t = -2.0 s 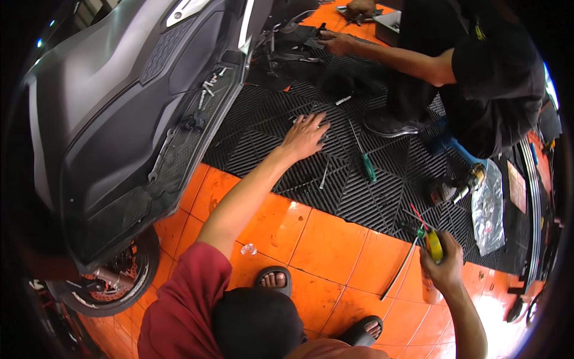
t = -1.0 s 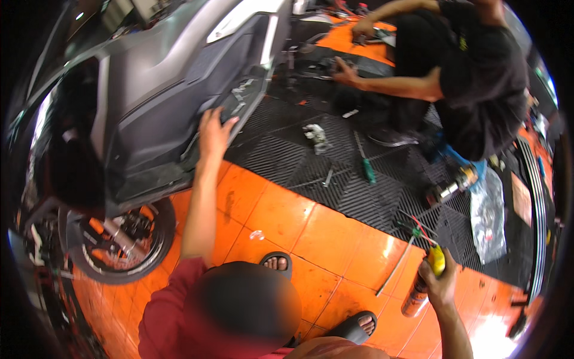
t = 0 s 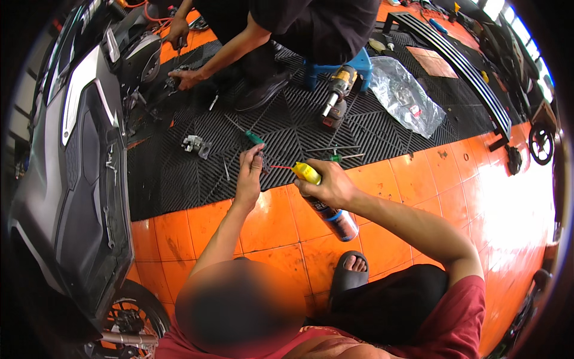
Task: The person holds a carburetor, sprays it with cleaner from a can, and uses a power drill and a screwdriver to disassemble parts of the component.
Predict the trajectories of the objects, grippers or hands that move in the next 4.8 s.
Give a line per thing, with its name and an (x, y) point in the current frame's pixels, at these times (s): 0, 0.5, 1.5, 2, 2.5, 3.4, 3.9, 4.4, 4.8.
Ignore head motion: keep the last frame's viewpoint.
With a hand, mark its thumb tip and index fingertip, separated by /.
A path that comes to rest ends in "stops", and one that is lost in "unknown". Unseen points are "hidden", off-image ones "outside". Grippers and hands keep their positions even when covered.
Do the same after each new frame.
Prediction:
spray can with yellow cap: (326, 204) (327, 200) (329, 203) (328, 202) (326, 200) (392, 198) (409, 185) (408, 194) (402, 194)
small black plastic part: (260, 162) (265, 161) (262, 162) (261, 162) (259, 162) (165, 157) (158, 122) (190, 129) (219, 136)
left hand: (258, 153)/(264, 144) (268, 157)/(269, 146) (267, 157)/(266, 145) (265, 158)/(264, 146) (264, 159)/(262, 146) (174, 154)/(164, 148) (172, 117)/(158, 114) (226, 138)/(206, 128) (192, 184)/(195, 161)
right hand: (299, 184)/(307, 179) (302, 172)/(308, 169) (302, 177)/(307, 173) (301, 175)/(306, 172) (299, 174)/(304, 170) (378, 172)/(382, 167) (421, 171)/(427, 162) (418, 192)/(429, 179) (384, 248)/(389, 239)

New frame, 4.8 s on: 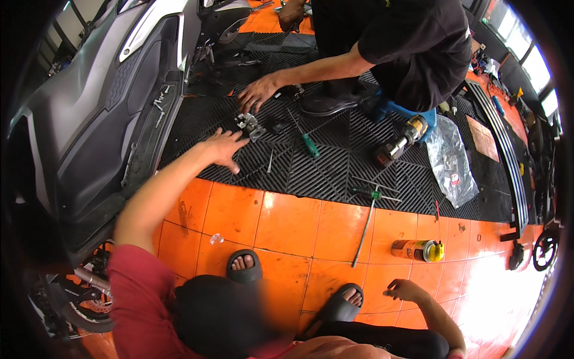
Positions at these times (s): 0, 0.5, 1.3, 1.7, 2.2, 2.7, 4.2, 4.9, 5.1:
left hand: (235, 160)/(247, 140) (242, 214)/(248, 198) (253, 216)/(255, 204) (255, 214)/(256, 203) (251, 209)/(249, 202) (259, 202)/(257, 198) (264, 162)/(258, 154) (288, 84)/(293, 76) (280, 93)/(285, 78)
right hand: (382, 293)/(389, 286) (377, 294)/(383, 282) (375, 286)/(381, 274) (376, 289)/(383, 279) (383, 286)/(386, 280) (383, 285)/(387, 282) (384, 290)/(388, 285) (384, 344)/(391, 342) (384, 343)/(391, 340)

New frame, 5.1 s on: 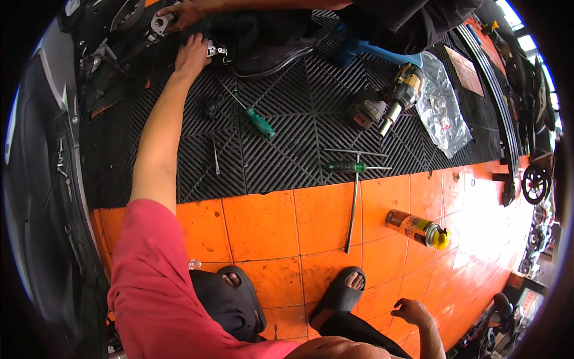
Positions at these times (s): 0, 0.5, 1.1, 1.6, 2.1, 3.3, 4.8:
metal intake manifold with notched bracket: (213, 50) (169, 189) (145, 262) (122, 268) (152, 269) (185, 277) (172, 272)
left hand: (204, 61)/(205, 40) (179, 174)/(192, 154) (162, 243)/(169, 228) (124, 239)/(145, 225) (155, 234)/(182, 225) (201, 255)/(220, 242) (194, 259)/(201, 237)
right hand: (391, 314)/(398, 307) (355, 253)/(354, 232) (94, 230)/(90, 215) (83, 234)/(77, 221) (188, 268)/(173, 268) (238, 266)/(214, 252) (244, 272)/(208, 264)

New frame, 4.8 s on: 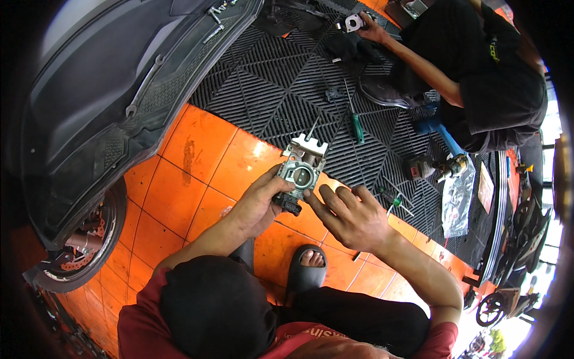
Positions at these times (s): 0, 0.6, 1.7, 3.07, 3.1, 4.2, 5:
silver carburetor with round bore: (354, 22) (354, 22) (354, 22) (354, 22) (354, 22) (373, 59) (336, 90)
metal intake manifold with notched bracket: (301, 173) (296, 171) (304, 177) (311, 185) (309, 185) (180, 204) (207, 189)
left hand: (290, 182)/(301, 170) (285, 182)/(294, 166) (294, 189)/(301, 166) (305, 203)/(302, 168) (304, 203)/(302, 169) (190, 208)/(183, 196) (214, 196)/(208, 178)
right hand: (330, 214)/(312, 191) (325, 215)/(304, 190) (338, 183)/(338, 179) (317, 186)/(323, 162) (317, 186)/(322, 162) (365, 70)/(376, 58) (336, 130)/(335, 107)

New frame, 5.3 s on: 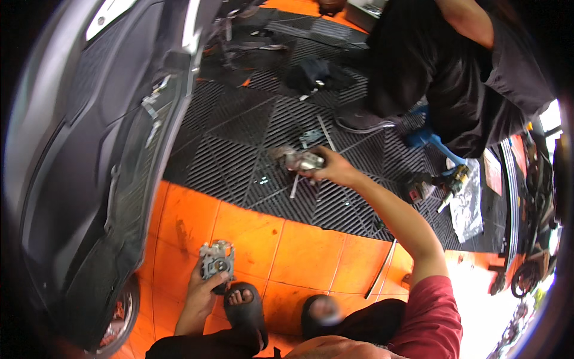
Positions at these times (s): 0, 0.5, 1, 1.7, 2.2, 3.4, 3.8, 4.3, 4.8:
silver carburetor with round bore: (300, 161) (267, 304) (344, 291) (295, 281) (279, 321) (294, 345) (287, 321) (303, 346) outside
metal intake manifold with notched bracket: (218, 263) (231, 246) (271, 239) (241, 246) hidden hidden (282, 289) hidden hidden
left hand: (224, 272)/(217, 249) (207, 258)/(228, 225) (292, 269)/(267, 206) (257, 273)/(242, 226) (291, 287)/(288, 237) (300, 306)/(301, 260) (286, 286)/(284, 260) (288, 288)/(279, 255) (288, 288)/(279, 253)
right hand: (311, 178)/(308, 155) (295, 263)/(285, 224) (306, 257)/(322, 207) (296, 273)/(303, 233) (333, 251)/(295, 244) (337, 276)/(302, 259) (329, 281)/(317, 211) (306, 306)/(288, 261) (304, 320)/(282, 251)

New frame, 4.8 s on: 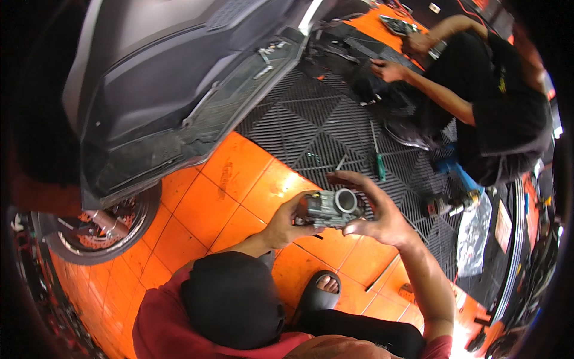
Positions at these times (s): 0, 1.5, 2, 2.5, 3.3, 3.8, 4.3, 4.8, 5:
silver carburetor with round bore: (334, 208) (268, 185) (287, 193) (299, 197) (313, 199) (314, 200) (315, 202) (305, 193) (295, 188)
small silver bolt: hidden (283, 43) (305, 190) (318, 206) (334, 211) (334, 210) (334, 212) (323, 200) hidden
left hand: (321, 229)/(322, 196) (261, 202)/(259, 167) (282, 218)/(278, 168) (292, 225)/(282, 181) (306, 223)/(303, 192) (307, 226)/(305, 192) (308, 226)/(303, 189) (302, 217)/(297, 181) (289, 208)/(281, 173)
right hand: (342, 233)/(338, 174) (280, 42)/(281, 36) (321, 203)/(312, 185) (332, 216)/(325, 200) (338, 215)/(339, 204) (342, 215)/(340, 203) (342, 217)/(339, 202) (328, 207)/(327, 194) (316, 145)/(317, 138)

